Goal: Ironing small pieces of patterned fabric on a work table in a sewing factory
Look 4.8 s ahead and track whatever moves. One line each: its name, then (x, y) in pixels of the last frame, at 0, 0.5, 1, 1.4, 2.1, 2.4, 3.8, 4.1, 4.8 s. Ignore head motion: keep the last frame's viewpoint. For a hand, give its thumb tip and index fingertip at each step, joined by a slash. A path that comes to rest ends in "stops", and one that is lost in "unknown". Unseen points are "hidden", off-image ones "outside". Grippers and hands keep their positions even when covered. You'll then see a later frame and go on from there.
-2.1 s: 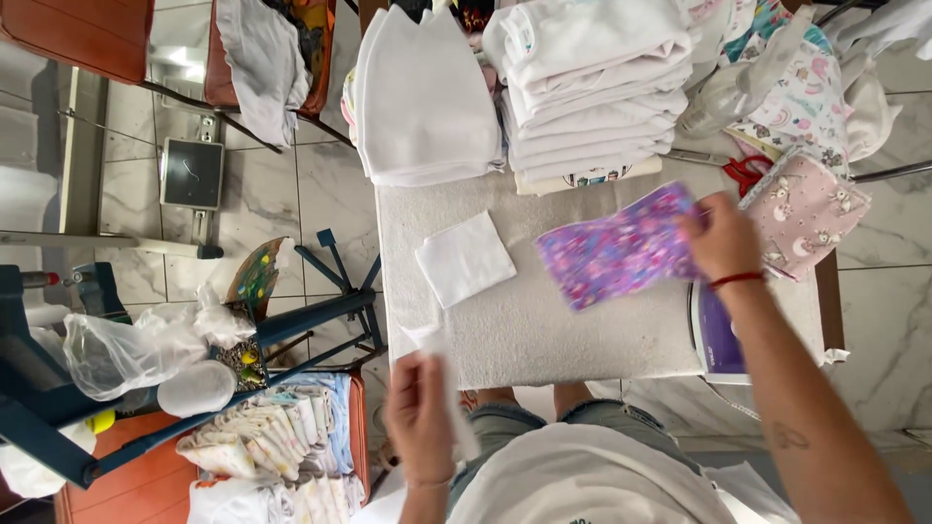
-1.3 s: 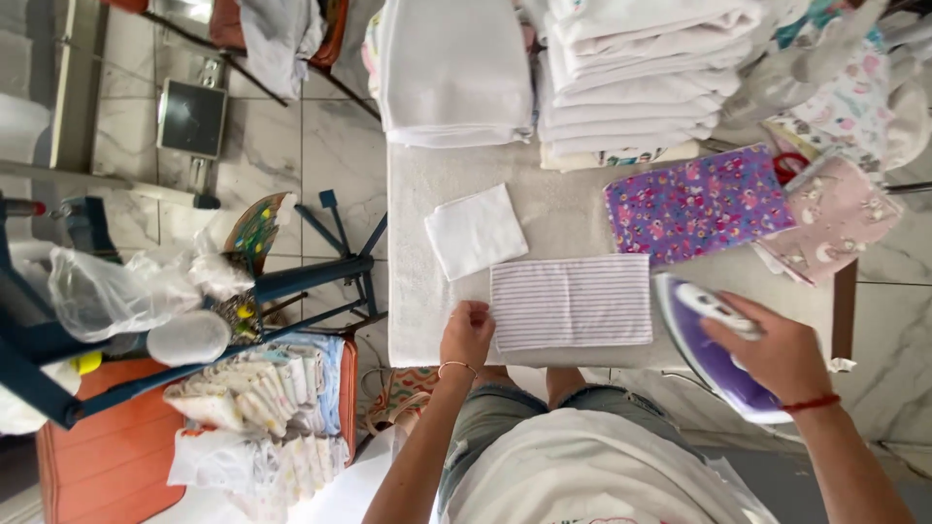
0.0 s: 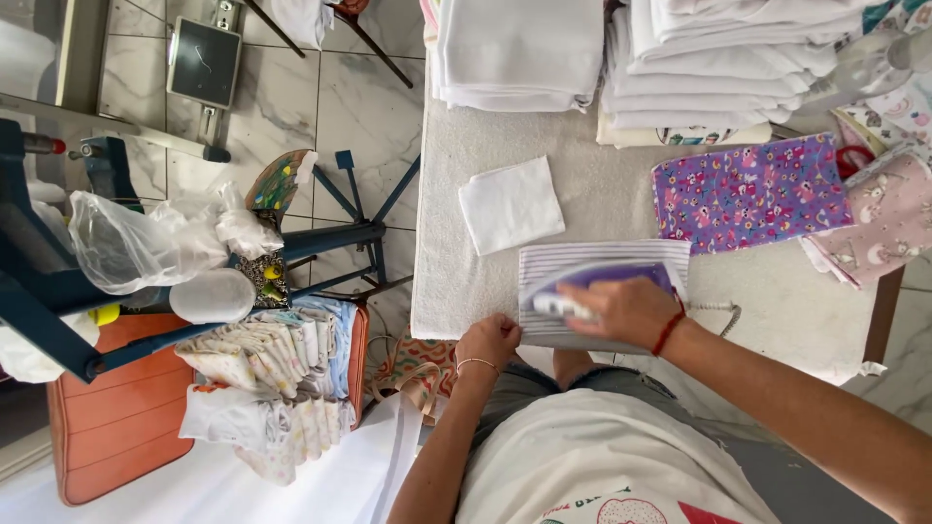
purple and white iron: (604, 297) (657, 296) (640, 299) (586, 304) (750, 359) (795, 375) (772, 351) (755, 352) (543, 241)
lilac striped fabric piece: (597, 271) (597, 271) (597, 271) (597, 271) (617, 288) (683, 297) (741, 205) stops
plain white fabric piece: (511, 205) (511, 205) (511, 205) (511, 205) (511, 205) (511, 205) (521, 208) (544, 237) (513, 228)
left hand: (519, 332)/(512, 333) (523, 331)/(515, 333) (527, 330)/(519, 333) (512, 313)/(505, 317) (566, 294)/(544, 289) (703, 288)/(694, 281) (486, 197)/(474, 190) (543, 308)/(554, 302) (507, 340)/(502, 336)
right hand: (569, 322)/(553, 286) (641, 284)/(662, 253) (623, 290)/(642, 261) (554, 302)/(567, 268) (731, 350)/(736, 308) (815, 347)/(822, 327) (787, 322)/(800, 303) (753, 327)/(772, 296) (501, 266)/(489, 235)

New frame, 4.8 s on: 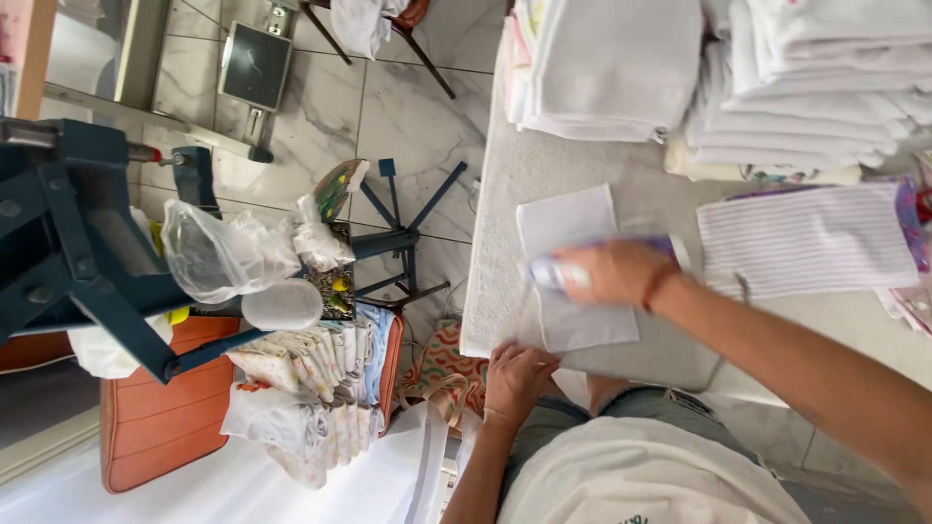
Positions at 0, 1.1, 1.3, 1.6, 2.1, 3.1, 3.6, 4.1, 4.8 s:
purple and white iron: (604, 268) (597, 303) (606, 316) (598, 243) (555, 264) (790, 399) stops
lilac striped fabric piece: (805, 243) (805, 243) (805, 243) (805, 243) (805, 243) (805, 243) (805, 243) (805, 243) outside
plain white fabric piece: (575, 262) (575, 262) (575, 262) (575, 262) (575, 262) (747, 282) (830, 252) (813, 247) (850, 237)
left hand: (558, 363)/(552, 359) (496, 326)/(489, 331) (496, 326)/(489, 329) (497, 325)/(489, 327) (498, 325)/(493, 328) (769, 289)/(744, 280) (743, 266)/(729, 253) (723, 257)/(702, 235) (750, 260)/(716, 233)
right hand: (567, 292)/(554, 259) (557, 307)/(565, 269) (571, 324)/(573, 286) (591, 203)/(620, 192) (535, 227)/(544, 206) (807, 354)/(841, 307) outside (905, 284)/(922, 275) (929, 251)/outside

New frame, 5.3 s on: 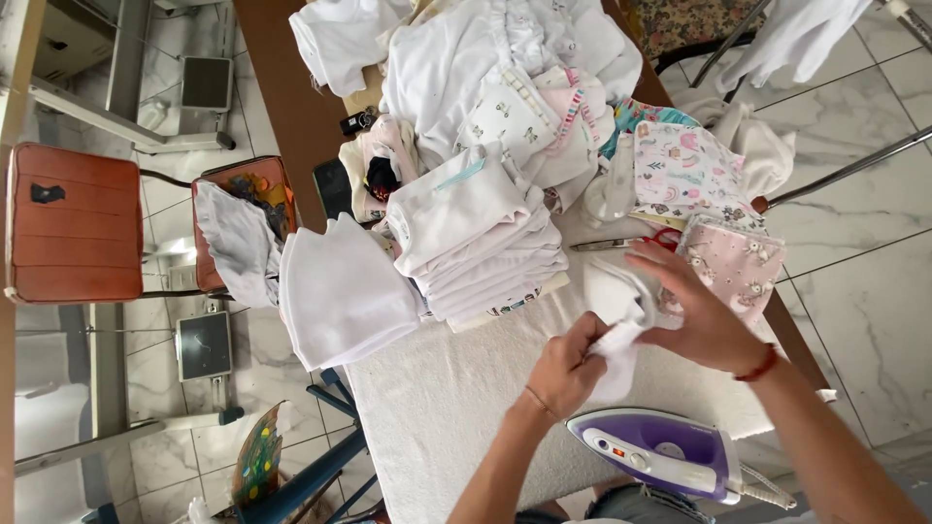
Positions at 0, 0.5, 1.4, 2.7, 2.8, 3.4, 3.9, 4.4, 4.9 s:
plain white fabric piece: (619, 320) (644, 371) (818, 316) (726, 287) stops
white fabric piece with small grey motifs: (510, 116) (510, 116) (510, 116) (494, 359) (498, 419) (479, 426) (492, 437) (440, 393) (443, 390)
left hand: (598, 364)/(608, 347) (583, 408)/(599, 402) (522, 387)/(525, 367) (374, 435)/(450, 375) (425, 421)/(470, 397) (491, 499)/(449, 423) (440, 442)/(438, 427) (371, 453)/(386, 428) (391, 409)/(386, 412)
right hand: (627, 338)/(623, 255) (673, 328)/(675, 309) (838, 309)/(836, 292) (509, 357)/(510, 309) (498, 401)/(503, 373) (484, 448)/(483, 435) (514, 423)/(513, 414) (535, 383)/(518, 383) (619, 492)/(621, 437)

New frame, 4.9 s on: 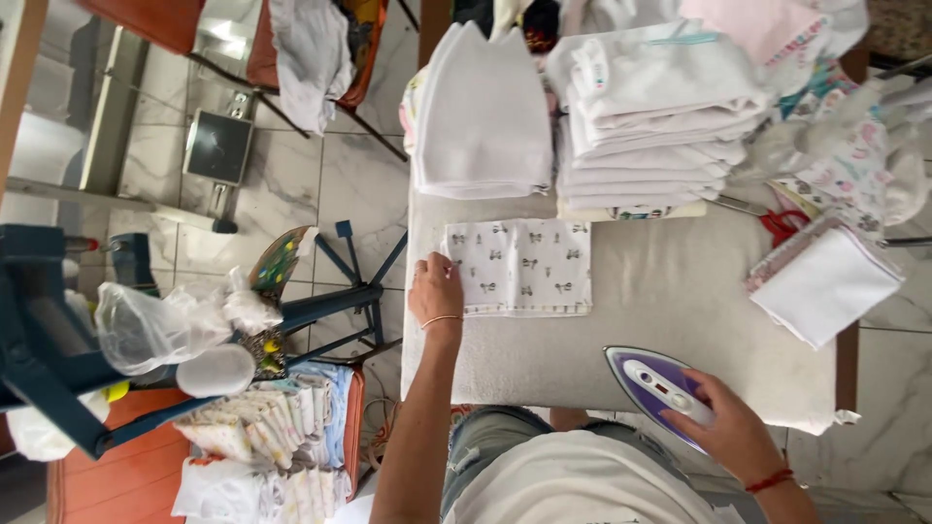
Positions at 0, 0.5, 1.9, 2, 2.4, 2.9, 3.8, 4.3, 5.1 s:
purple and white iron: (673, 400) (766, 421) (663, 341) (654, 367) (650, 363) (685, 381) (631, 340) (710, 350) (652, 354)
white fabric piece with small grey motifs: (518, 268) (587, 266) (645, 345) stops
cream striped fabric piece: hidden (530, 284) (530, 284) (530, 284) (530, 284) (533, 279) (520, 266) stops
left hand: (452, 267)/(447, 267) (600, 311)/(593, 309) (567, 370)/(558, 368) (568, 369)/(558, 366) (563, 375)/(549, 369) (531, 292)/(516, 302) (489, 321)/(463, 314) (583, 329)/(600, 314) (576, 354)/(562, 319)
right hand: (664, 417)/(681, 374) (778, 422)/(796, 397) (648, 360)/(643, 329) (643, 398)/(624, 373) (634, 388)/(617, 361) (677, 413)/(660, 389) (615, 348)/(620, 313) (705, 339)/(727, 313) (657, 335)/(674, 309)

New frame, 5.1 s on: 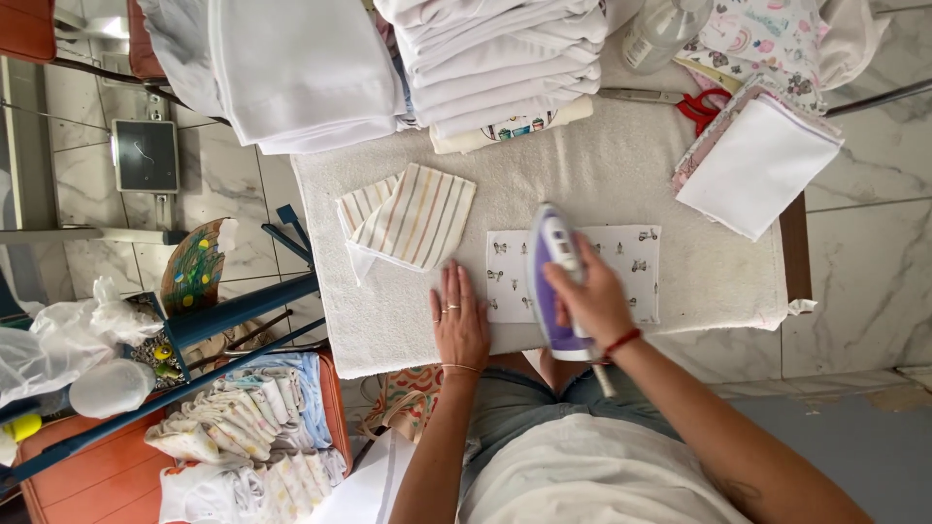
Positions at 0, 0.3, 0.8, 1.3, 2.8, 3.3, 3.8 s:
purple and white iron: (564, 285) (505, 283) (655, 286) (728, 309) (716, 308) (717, 310) (701, 309)
white fabric piece with small grey motifs: (574, 275) (574, 275) (563, 276) (588, 274) (705, 214) (716, 144) (663, 163)
left hand: (485, 301)/(463, 267) (435, 303)/(439, 273) (514, 284)/(483, 270) (527, 273)/(524, 257) (694, 194)/(714, 171) (596, 166)/(586, 132) (438, 246)/(428, 247)
right hand: (544, 265)/(570, 232) (472, 271)/(495, 233) (645, 267)/(669, 237) (727, 287)/(746, 256) (713, 286)/(728, 253) (713, 294)/(733, 263) (697, 290)/(709, 255)

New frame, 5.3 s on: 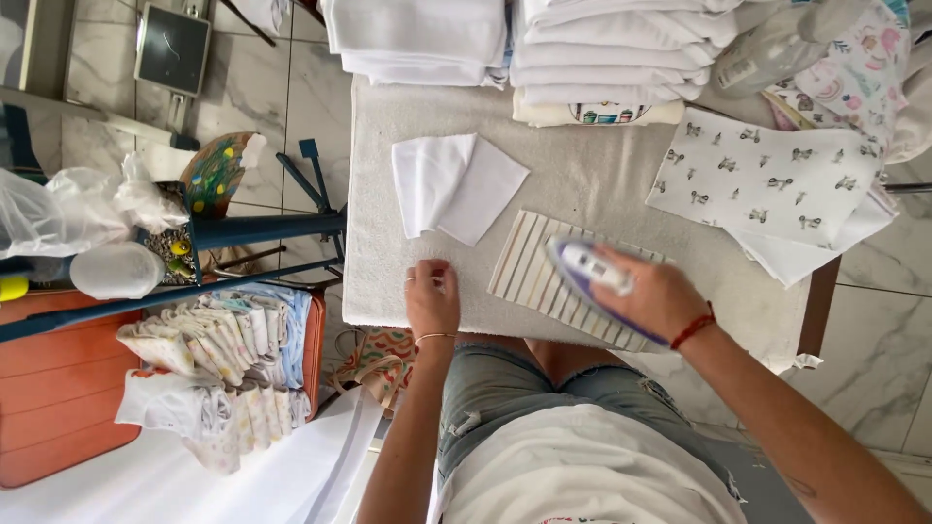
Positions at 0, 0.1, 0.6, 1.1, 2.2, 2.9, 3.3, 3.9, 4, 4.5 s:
purple and white iron: (615, 291) (605, 310) (556, 279) (611, 283) (745, 355) (727, 334) (683, 310) (517, 266) (544, 301) (502, 266)
cream striped fabric piece: (575, 279) (575, 279) (575, 279) (575, 279) (826, 168) (761, 185) stops
plain white fabric piece: (456, 188) (456, 188) (456, 188) (456, 188) (456, 188) (481, 204) (529, 250) stops
left hand: (450, 272)/(445, 267) (434, 280)/(428, 277) (433, 280)/(426, 278) (468, 277)/(466, 270) (777, 157)/(770, 115) (540, 207)/(532, 208) (590, 345)/(590, 342) (435, 293)/(429, 301) (420, 288)/(416, 292) (435, 247)/(425, 252)
right hand: (591, 290)/(593, 250) (584, 336)/(567, 299) (528, 298)/(519, 258) (584, 274)/(598, 239) (734, 330)/(761, 307) (723, 312)/(740, 284) (673, 302)/(686, 260) (499, 283)/(490, 241) (525, 328)/(506, 291) (486, 262)/(501, 225)

